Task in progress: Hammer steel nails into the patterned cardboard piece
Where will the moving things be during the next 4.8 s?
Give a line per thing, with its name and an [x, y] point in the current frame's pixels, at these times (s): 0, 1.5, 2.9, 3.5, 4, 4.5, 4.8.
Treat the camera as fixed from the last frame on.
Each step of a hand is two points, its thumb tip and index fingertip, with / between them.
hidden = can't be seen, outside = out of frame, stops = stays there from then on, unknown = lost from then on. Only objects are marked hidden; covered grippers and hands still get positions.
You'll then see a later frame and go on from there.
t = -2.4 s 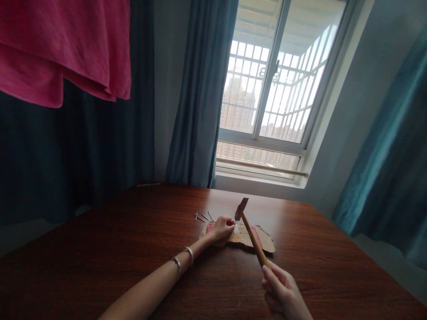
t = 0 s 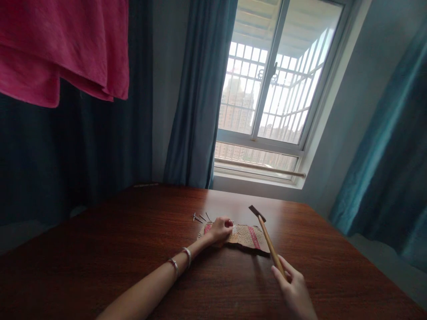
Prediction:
wooden-handled hammer: [268, 240] [277, 250] [280, 256] stops
steel nail: [194, 216] [194, 216] [194, 216] [196, 215] [201, 211] [236, 216] [239, 219]
left hand: [232, 228]/[233, 228] [234, 235]/[235, 222] [206, 212]/[206, 213] [193, 216]/[196, 216] [201, 211]/[201, 211] [235, 218]/[234, 219] [238, 222]/[237, 222]
right hand: [273, 265]/[272, 257] [286, 271]/[286, 263] [248, 229]/[244, 228] [248, 229]/[244, 228] [248, 226]/[244, 225] [240, 219]/[236, 219] [241, 219]/[238, 221]

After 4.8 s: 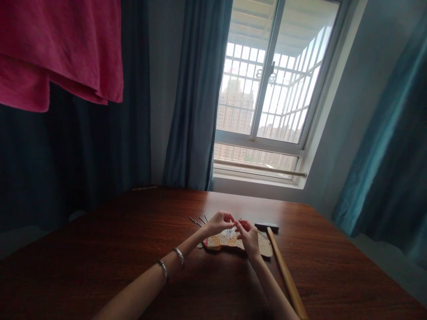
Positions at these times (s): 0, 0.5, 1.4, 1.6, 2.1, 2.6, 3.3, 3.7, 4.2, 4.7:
wooden-handled hammer: [280, 260] [280, 260] [280, 260] [280, 260] [280, 260] [278, 255] [255, 240] [251, 240] stops
right hand: [238, 222]/[235, 224] [239, 224]/[236, 224] [235, 229]/[233, 231] [236, 230]/[232, 232] [260, 237]/[259, 233] [283, 268]/[284, 272] [265, 253]/[265, 269] [260, 255]/[260, 270] stops

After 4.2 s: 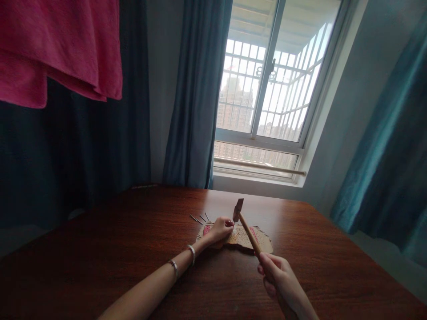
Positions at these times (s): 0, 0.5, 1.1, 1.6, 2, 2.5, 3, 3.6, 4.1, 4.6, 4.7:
wooden-handled hammer: [251, 237] [251, 237] [251, 237] [251, 235] [254, 236] [252, 234] [250, 236] [250, 235] [250, 236] [274, 239] [280, 243]
right hand: [260, 252]/[259, 266] [260, 253]/[259, 267] [260, 252]/[260, 268] [261, 251]/[260, 266] [263, 251]/[262, 266] [261, 251]/[261, 265] [258, 251]/[257, 267] [259, 251]/[257, 267] [259, 252]/[257, 265] [278, 258]/[274, 260] [283, 261]/[280, 261]

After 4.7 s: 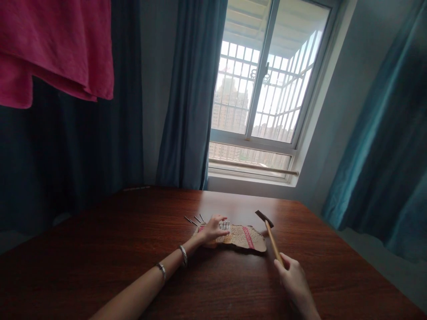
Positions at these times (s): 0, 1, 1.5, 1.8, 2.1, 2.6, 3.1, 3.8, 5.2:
wooden-handled hammer: [272, 241] [272, 247] [273, 249] [277, 256] stops
steel nail: [187, 219] [187, 219] [187, 219] [187, 219] [187, 219] [187, 219] [187, 218] [210, 203] [231, 223]
left hand: [229, 233]/[228, 220] [228, 249]/[228, 227] [229, 249]/[227, 227] [228, 249]/[227, 226] [226, 241]/[226, 220] [190, 217]/[186, 218] [193, 221]/[186, 220] [211, 203]/[210, 205] [220, 220]/[223, 216]
right hand: [276, 259]/[273, 259] [280, 263]/[278, 258] [280, 268]/[280, 263] [251, 231]/[248, 229] [246, 224]/[243, 222] [246, 228]/[242, 227] [246, 229]/[243, 229] [239, 225]/[236, 223] [232, 223]/[231, 224]

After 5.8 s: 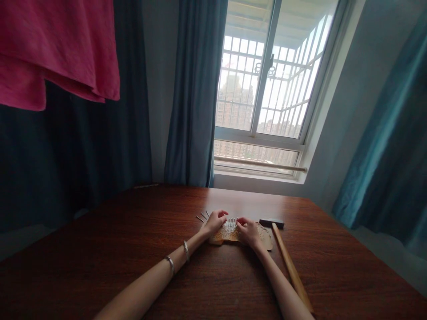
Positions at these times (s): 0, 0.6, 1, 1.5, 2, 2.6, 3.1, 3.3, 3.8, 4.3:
wooden-handled hammer: [284, 255] [284, 255] [284, 255] [284, 255] [277, 228] [284, 248] [284, 240] [280, 235] [265, 235] [262, 236]
left hand: [226, 218]/[229, 215] [234, 225]/[235, 218] [238, 223]/[238, 221] [238, 222]/[237, 222] stops
right hand: [237, 222]/[235, 223] [237, 226]/[235, 226] [239, 225]/[235, 227] [239, 225]/[235, 227] [272, 230]/[270, 226] [281, 243]/[283, 243] [277, 224]/[276, 231] [269, 224]/[270, 227] [259, 234]/[258, 235] [256, 237]/[254, 234]

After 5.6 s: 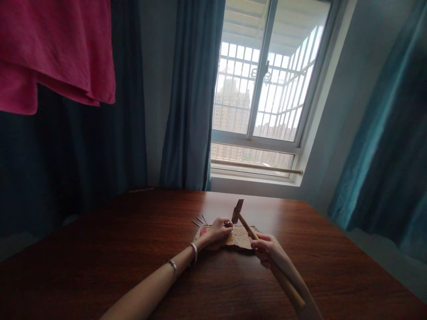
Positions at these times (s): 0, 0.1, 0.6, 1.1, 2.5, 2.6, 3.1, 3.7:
right hand: [253, 243]/[254, 243] [253, 243]/[254, 243] [253, 243]/[254, 243] [252, 241]/[252, 240] [250, 242]/[247, 240] [250, 244]/[245, 239] [248, 245]/[244, 243] [248, 244]/[245, 244]

